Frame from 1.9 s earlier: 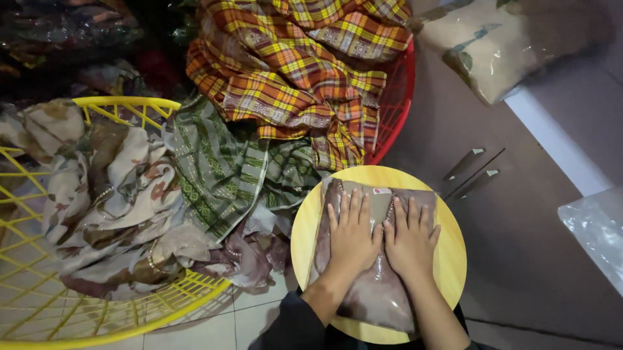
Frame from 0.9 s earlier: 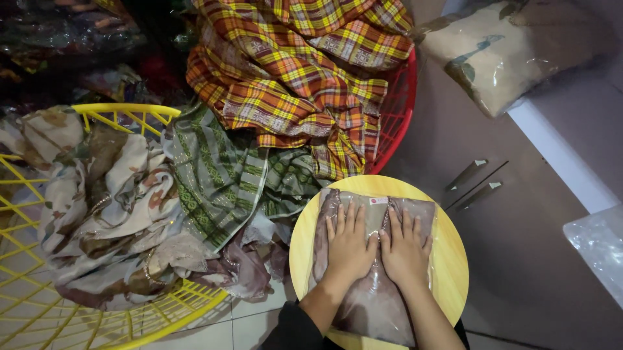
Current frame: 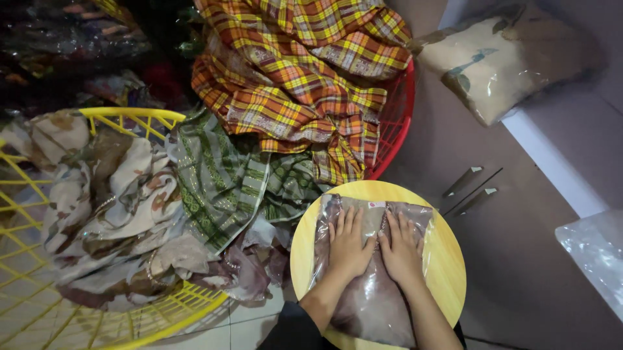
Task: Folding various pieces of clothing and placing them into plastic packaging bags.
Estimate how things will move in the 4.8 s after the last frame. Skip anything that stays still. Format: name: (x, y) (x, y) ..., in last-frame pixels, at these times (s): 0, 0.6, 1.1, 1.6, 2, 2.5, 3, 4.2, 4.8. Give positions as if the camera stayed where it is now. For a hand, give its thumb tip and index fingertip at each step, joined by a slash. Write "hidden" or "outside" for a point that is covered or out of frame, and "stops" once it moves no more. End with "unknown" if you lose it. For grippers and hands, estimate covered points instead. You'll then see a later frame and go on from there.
left hand: (374, 238)/(360, 209) (371, 227)/(362, 198) (371, 224)/(361, 201) (369, 222)/(361, 201) (370, 221)/(361, 195) (361, 231)/(338, 196) (385, 297)/(370, 249) (333, 255)/(311, 232) (340, 253)/(333, 232)
right hand: (381, 235)/(390, 213) (377, 225)/(392, 197) (375, 222)/(386, 202) (376, 221)/(386, 203) (377, 220)/(389, 197) (393, 251)/(404, 222) (372, 287)/(387, 250) (413, 268)/(438, 248) (414, 275)/(417, 254)

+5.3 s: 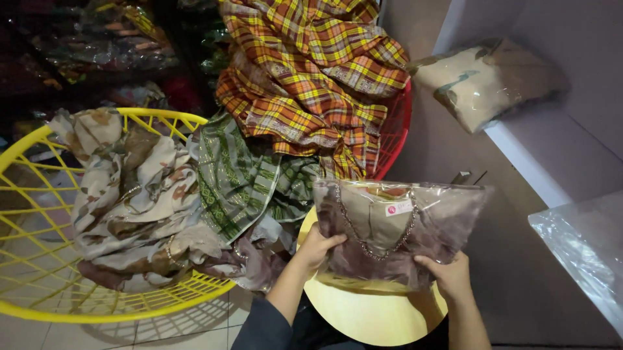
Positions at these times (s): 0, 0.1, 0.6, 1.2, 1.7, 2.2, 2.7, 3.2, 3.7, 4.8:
mauve blouse and plaid cloth in a clear plastic bag: (389, 238) (392, 239) (394, 243) (389, 249) (389, 251) (391, 259) (389, 249) (392, 240) (395, 240) (396, 245)
left hand: (345, 236)/(344, 217) (347, 237)/(347, 219) (353, 240)/(353, 228) (350, 246)/(346, 230) (346, 255)/(347, 243) (349, 260)/(349, 249) (348, 241)/(349, 230) (352, 230)/(351, 214) stops
right hand: (418, 258)/(426, 241) (418, 258)/(424, 244) (422, 260)/(429, 247) (417, 269)/(424, 251) (432, 276)/(441, 264) (434, 285)/(440, 257) (420, 254)/(426, 243) (428, 243)/(434, 231) stops

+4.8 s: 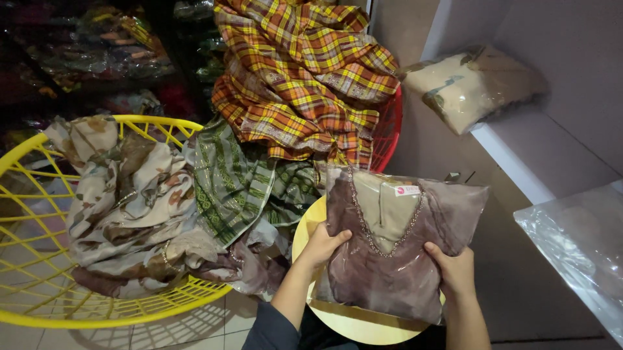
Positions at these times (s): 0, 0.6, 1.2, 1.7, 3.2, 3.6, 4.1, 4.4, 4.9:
mauve blouse and plaid cloth in a clear plastic bag: (393, 247) (376, 227) (414, 248) (399, 248) (393, 238) (387, 237) (386, 238) (389, 236) (399, 238)
left hand: (350, 232)/(349, 220) (361, 231)/(356, 234) (388, 311)/(384, 236) (343, 244)/(331, 212) (347, 229)/(347, 221) (343, 213)/(350, 221) (342, 215)/(352, 218) (341, 225)/(348, 222) (340, 246)/(344, 221)
right hand: (427, 244)/(433, 231) (376, 273)/(409, 238) (423, 271)/(433, 253) (460, 255)/(448, 248) (437, 233)/(423, 231) (433, 226)/(418, 228) (434, 224)/(415, 229) (435, 232)/(422, 234) (437, 256)/(433, 240)

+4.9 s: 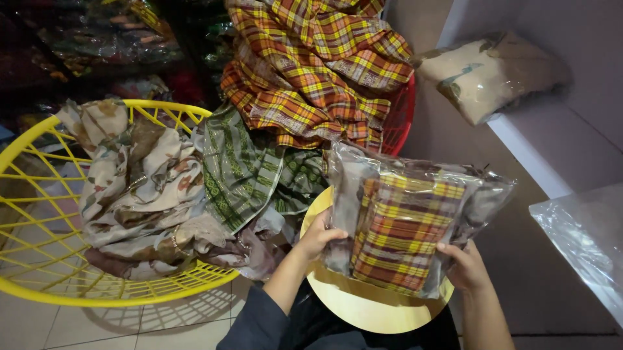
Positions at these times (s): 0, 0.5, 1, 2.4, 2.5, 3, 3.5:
mauve blouse and plaid cloth in a clear plastic bag: (404, 226) (380, 204) (404, 227) (399, 249) stops
left hand: (344, 233)/(348, 208) (357, 227)/(355, 215) (415, 304)/(403, 236) (340, 242)/(346, 225) stops
right hand: (442, 244)/(439, 228) (425, 235)/(454, 208) (434, 242)/(424, 234) (452, 269)/(436, 250) stops

